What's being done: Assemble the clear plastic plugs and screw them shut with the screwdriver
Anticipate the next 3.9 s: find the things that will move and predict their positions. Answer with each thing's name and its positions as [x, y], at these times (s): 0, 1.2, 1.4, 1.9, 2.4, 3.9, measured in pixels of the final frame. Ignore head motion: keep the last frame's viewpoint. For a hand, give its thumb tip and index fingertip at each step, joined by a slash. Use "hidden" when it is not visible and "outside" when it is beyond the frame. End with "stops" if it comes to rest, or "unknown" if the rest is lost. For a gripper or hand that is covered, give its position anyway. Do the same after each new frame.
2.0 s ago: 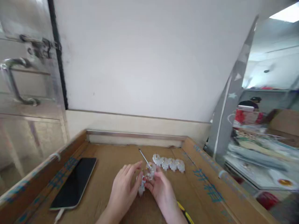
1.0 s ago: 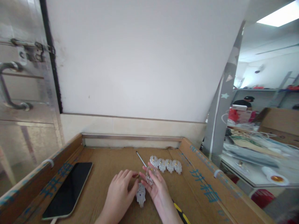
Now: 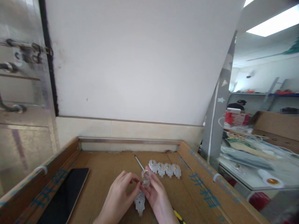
clear plug body with brass pins: [145, 179] [143, 183] [142, 184] [143, 185] [142, 184] [140, 181]
left hand: [137, 183]/[139, 184] [138, 182]/[140, 182] [138, 183]/[141, 179] [139, 183]/[144, 177] [138, 181]/[139, 180] [138, 184]/[140, 175]
right hand: [149, 175]/[148, 168] [147, 178]/[145, 169] [147, 179]/[145, 170] [147, 177]/[144, 171] [146, 177]/[144, 171] [141, 180]/[140, 171]

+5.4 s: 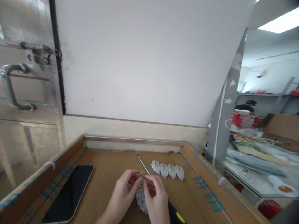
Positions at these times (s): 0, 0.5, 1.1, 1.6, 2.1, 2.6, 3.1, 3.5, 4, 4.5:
clear plug body with brass pins: [142, 179] [139, 178] [138, 180] [139, 181] [140, 180] [142, 183] [144, 185] [150, 181] [145, 183] [143, 185]
frosted plastic plug cover: [141, 200] [141, 200] [141, 200] [141, 200] [141, 200] [141, 200] [137, 203] [138, 202] [137, 188] [138, 184]
left hand: [141, 179]/[142, 174] [137, 174]/[139, 172] [138, 173]/[138, 171] [137, 173]/[136, 170] [138, 175]/[138, 174] [142, 176]/[142, 176] [143, 178]/[144, 179] [139, 223]/[142, 191] [138, 201]/[139, 174] [137, 195]/[140, 170]
right hand: [144, 180]/[143, 179] [147, 180]/[146, 176] [146, 182]/[142, 179] [145, 183]/[140, 178] [144, 181]/[144, 173] [147, 177]/[143, 172] [146, 178]/[142, 180] [153, 176]/[149, 172] [149, 176]/[146, 174] [145, 180]/[145, 182]

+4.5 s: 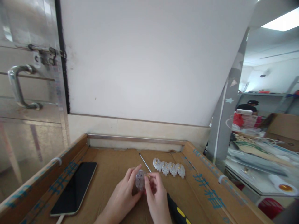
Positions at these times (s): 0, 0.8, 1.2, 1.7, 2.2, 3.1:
clear plug body with brass pins: [145, 181] [146, 179] [144, 181] [143, 178] [140, 179] [140, 178]
left hand: [139, 190]/[141, 167] [138, 193]/[140, 166] [138, 194]/[141, 166] [140, 188]/[143, 167] [140, 175]/[142, 169] [138, 176]/[141, 175]
right hand: [147, 176]/[146, 178] [150, 176]/[149, 173] [145, 178]/[145, 175] [146, 178]/[143, 172] [146, 178]/[142, 171] [144, 179]/[141, 174]

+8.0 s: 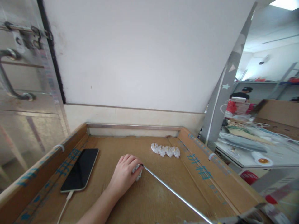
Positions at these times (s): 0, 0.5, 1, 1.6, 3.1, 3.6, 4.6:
black and yellow screwdriver: hidden hidden [175, 158] [165, 135] [150, 136] [150, 138] [150, 138]
left hand: [141, 167]/[142, 166] [141, 168]/[143, 167] [143, 170]/[141, 169] [144, 175]/[141, 161] stops

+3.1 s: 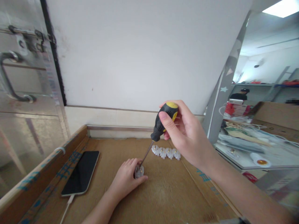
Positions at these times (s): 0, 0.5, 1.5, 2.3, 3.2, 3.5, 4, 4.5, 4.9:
black and yellow screwdriver: [155, 138] [155, 140] [155, 141] [151, 143] [148, 146] [149, 141] [149, 132] [148, 134] [148, 135]
left hand: [145, 178]/[142, 164] [145, 177]/[142, 164] [146, 178]/[142, 165] [145, 176]/[142, 165] [145, 175]/[142, 165] [145, 176]/[142, 165] [140, 174]/[143, 167] [142, 172]/[143, 168] [141, 168]/[143, 163]
right hand: [159, 117]/[160, 112] [160, 118]/[160, 113] [160, 120]/[160, 114] [152, 122]/[154, 115] [150, 128]/[150, 119] [148, 119]/[155, 118] [144, 105]/[142, 103] [138, 104]/[143, 104] [143, 111]/[138, 106]

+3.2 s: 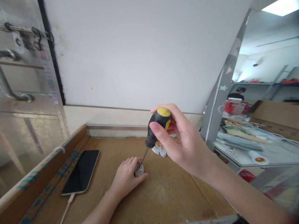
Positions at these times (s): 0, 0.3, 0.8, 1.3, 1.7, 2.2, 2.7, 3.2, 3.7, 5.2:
black and yellow screwdriver: [149, 145] [150, 140] [149, 131] [148, 133] [149, 134] [148, 134] [147, 132] [147, 136] [148, 135] [151, 139]
left hand: [145, 174]/[142, 163] [145, 174]/[142, 163] [140, 173]/[143, 165] [142, 171]/[143, 166] [141, 167]/[143, 162] [141, 171]/[143, 166] [142, 172]/[143, 165] stops
right hand: [151, 127]/[151, 117] [148, 117]/[156, 117] [144, 104]/[142, 102] [139, 103]/[143, 103] [143, 110]/[138, 105] [137, 111]/[141, 103] [139, 107]/[138, 100] [138, 113]/[138, 98] [142, 114]/[138, 100] [147, 118]/[137, 102]

